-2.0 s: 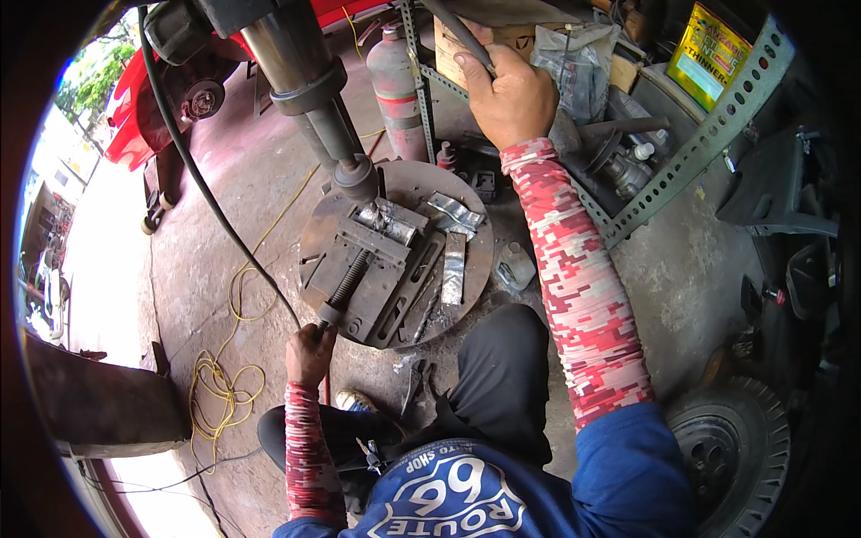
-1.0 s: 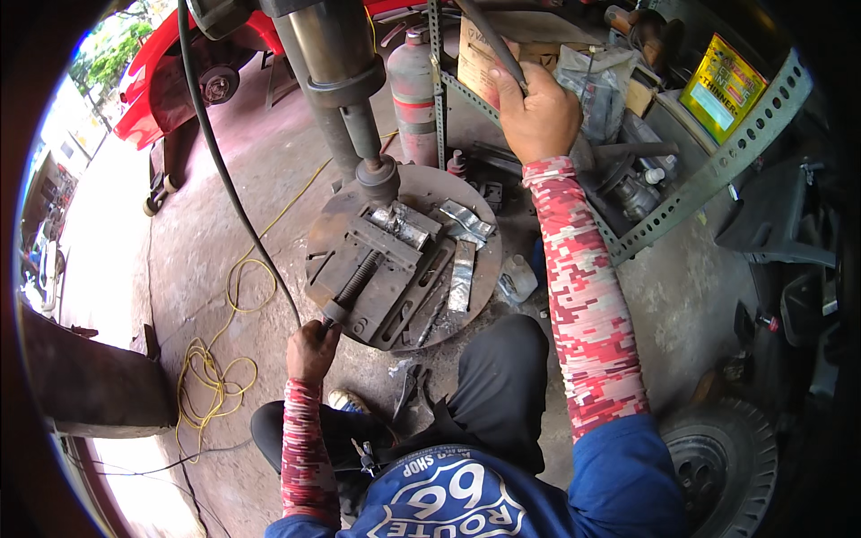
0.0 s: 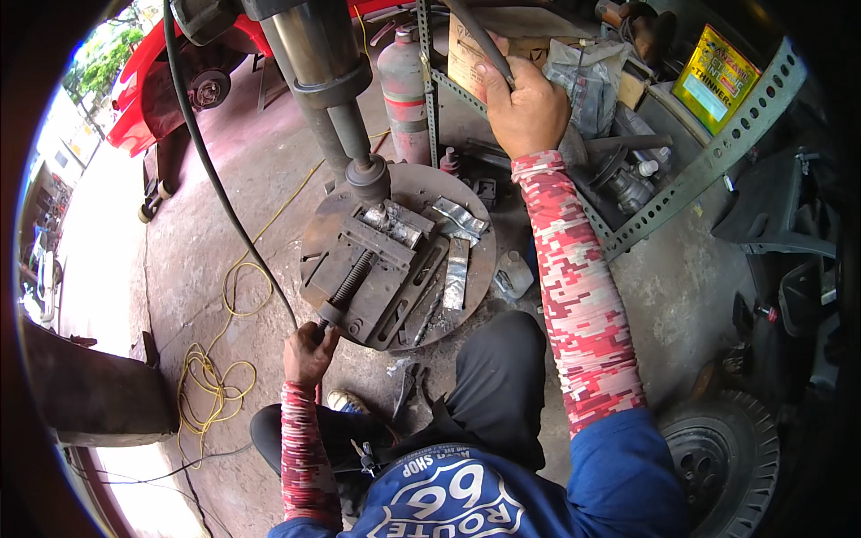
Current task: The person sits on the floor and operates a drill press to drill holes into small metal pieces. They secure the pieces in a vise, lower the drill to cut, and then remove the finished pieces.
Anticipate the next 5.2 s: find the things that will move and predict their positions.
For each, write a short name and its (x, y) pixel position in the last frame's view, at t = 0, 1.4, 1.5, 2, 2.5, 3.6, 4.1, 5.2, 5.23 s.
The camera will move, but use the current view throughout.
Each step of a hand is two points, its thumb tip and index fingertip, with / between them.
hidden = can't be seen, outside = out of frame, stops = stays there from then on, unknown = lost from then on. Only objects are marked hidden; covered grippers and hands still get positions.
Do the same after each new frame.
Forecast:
drill press feed lever: (480, 36) (494, 24) (494, 22) (494, 24) (495, 28) (493, 26) (493, 27) (460, 24) (461, 24)
left hand: (334, 328)/(319, 345) (340, 316)/(332, 339) (339, 315)/(332, 340) (341, 316)/(335, 335) (342, 315)/(334, 335) (341, 315)/(334, 336) (340, 314)/(334, 335) (336, 318)/(321, 340) (336, 318)/(321, 339)

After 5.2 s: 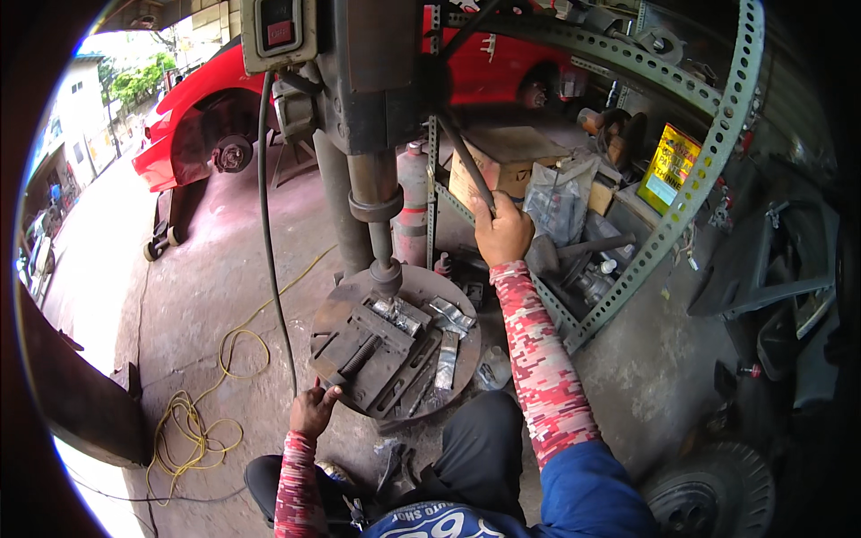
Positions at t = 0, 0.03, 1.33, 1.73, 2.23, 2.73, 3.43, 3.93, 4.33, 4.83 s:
drill press feed lever: (464, 155) (465, 154) (457, 140) (476, 150) (496, 73) (506, 84) (454, 166) stops
vise screw crank handle: (324, 391) (324, 392) (324, 393) (328, 394) (320, 407) (315, 409) (301, 412) (301, 412) (309, 417) (321, 416)
left hand: (340, 388)/(322, 406) (340, 388)/(322, 406) (342, 389)/(325, 406) (343, 388)/(326, 405) (327, 413)/(321, 417) (310, 413)/(307, 406) (200, 351)/(201, 336) (250, 341)/(236, 325) (278, 368)/(269, 358) (300, 422)/(343, 429)
right hand: (476, 197)/(486, 200) (476, 197)/(486, 200) (454, 189)/(466, 184) (482, 214)/(491, 208) (593, 76)/(622, 30) (572, 127)/(581, 86) (323, 80)/(298, 11) (396, 315)/(387, 286) (354, 419)/(340, 379) (430, 327)/(433, 337)

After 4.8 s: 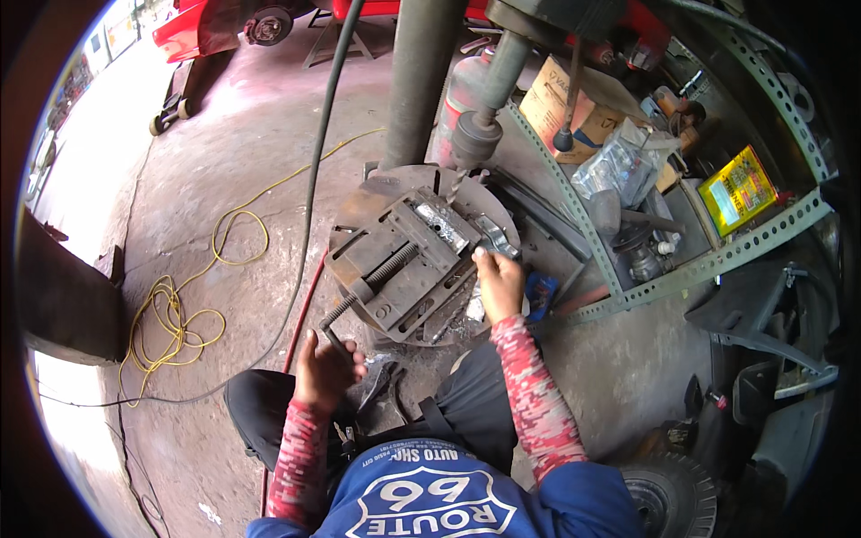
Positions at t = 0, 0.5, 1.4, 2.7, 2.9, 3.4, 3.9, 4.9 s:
bent shiny metal bracket: (443, 226) (442, 229) (464, 251) (317, 352) (312, 348) (340, 348) (352, 342) (352, 342)
left hand: (301, 332)/(349, 345) (331, 332)/(354, 355) (328, 327)/(340, 339) (317, 365)/(322, 371) (317, 365)/(323, 371) (343, 356)/(335, 374) (368, 378)/(373, 378) (464, 341)/(464, 339)
right hand: (477, 248)/(473, 259) (459, 243)/(468, 259) (481, 263)/(483, 261) (354, 377)/(357, 349) (402, 380)/(402, 360) (501, 343)/(501, 328) (500, 294)/(507, 297) (469, 299)/(471, 291)

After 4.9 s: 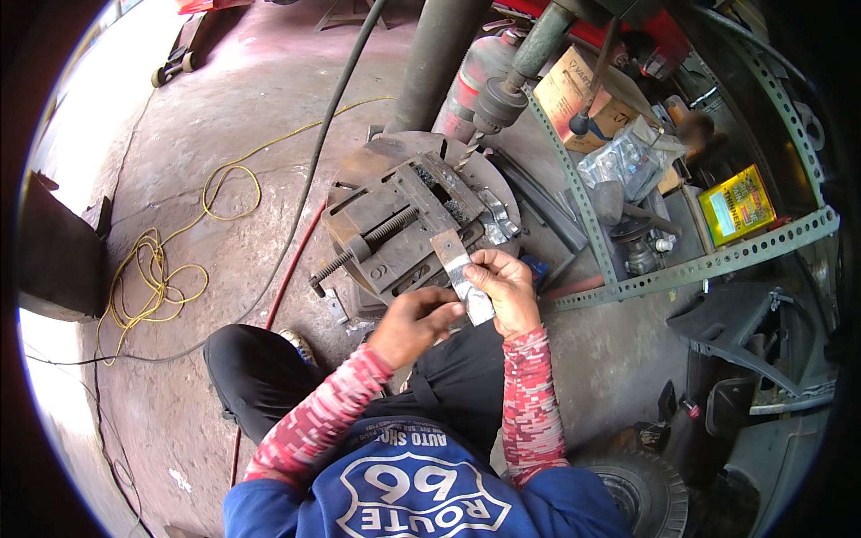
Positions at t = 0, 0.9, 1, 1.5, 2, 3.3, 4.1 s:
bent shiny metal bracket: (461, 276) (470, 223) (463, 220) (452, 213) stops
left hand: (460, 309)/(459, 309) (336, 338)/(334, 322) (330, 324)/(329, 316) (298, 272)/(317, 283) (299, 263)/(299, 262) (316, 292)/(312, 294) (311, 290)/(302, 285)
right hand: (469, 267)/(471, 260) (495, 239)/(490, 235) (488, 235)/(484, 231) (473, 228)/(468, 227) stops

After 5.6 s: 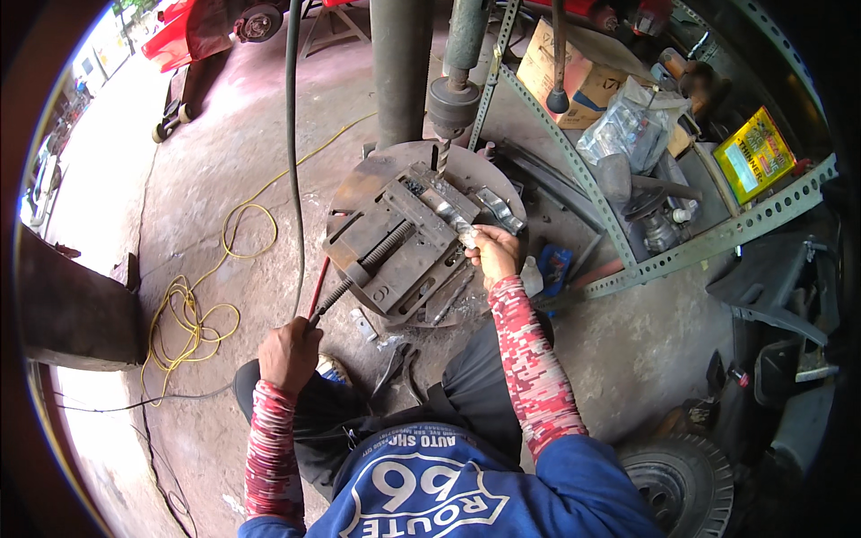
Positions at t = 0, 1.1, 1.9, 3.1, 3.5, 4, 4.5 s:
vise screw crank handle: (312, 323) (323, 314) (309, 311) (322, 317) (317, 314) (324, 306) (323, 307)
left hand: (316, 332)/(304, 335) (334, 320)/(343, 327) (276, 285)/(291, 318) (343, 324)/(347, 318) (327, 315)/(327, 309) (322, 310)/(326, 323) (319, 310)/(326, 320)

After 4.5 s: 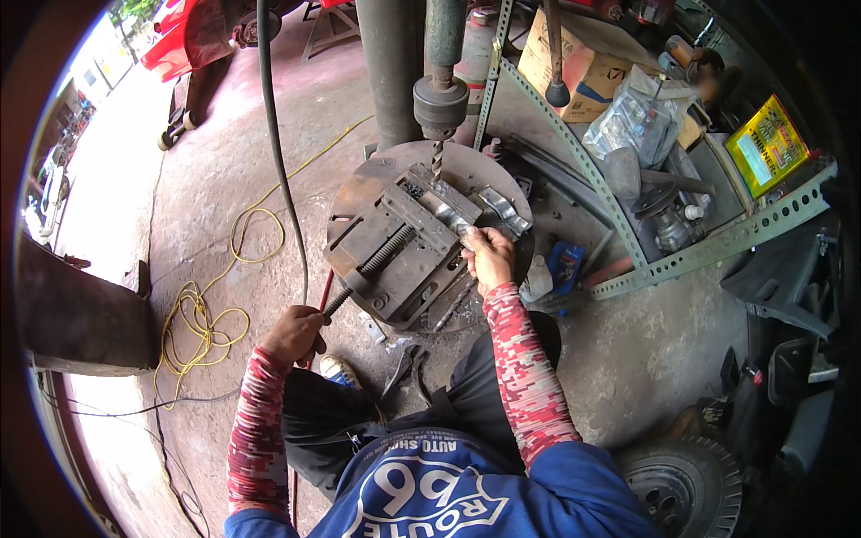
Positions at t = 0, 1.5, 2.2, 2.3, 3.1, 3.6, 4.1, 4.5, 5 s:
left hand: (321, 317)/(329, 327) (320, 317)/(334, 325) (338, 327)/(340, 322) (341, 321)/(339, 314) (312, 307)/(339, 312) (317, 315)/(344, 311) (342, 326)/(343, 323) (339, 316)/(344, 321) (321, 309)/(326, 314)

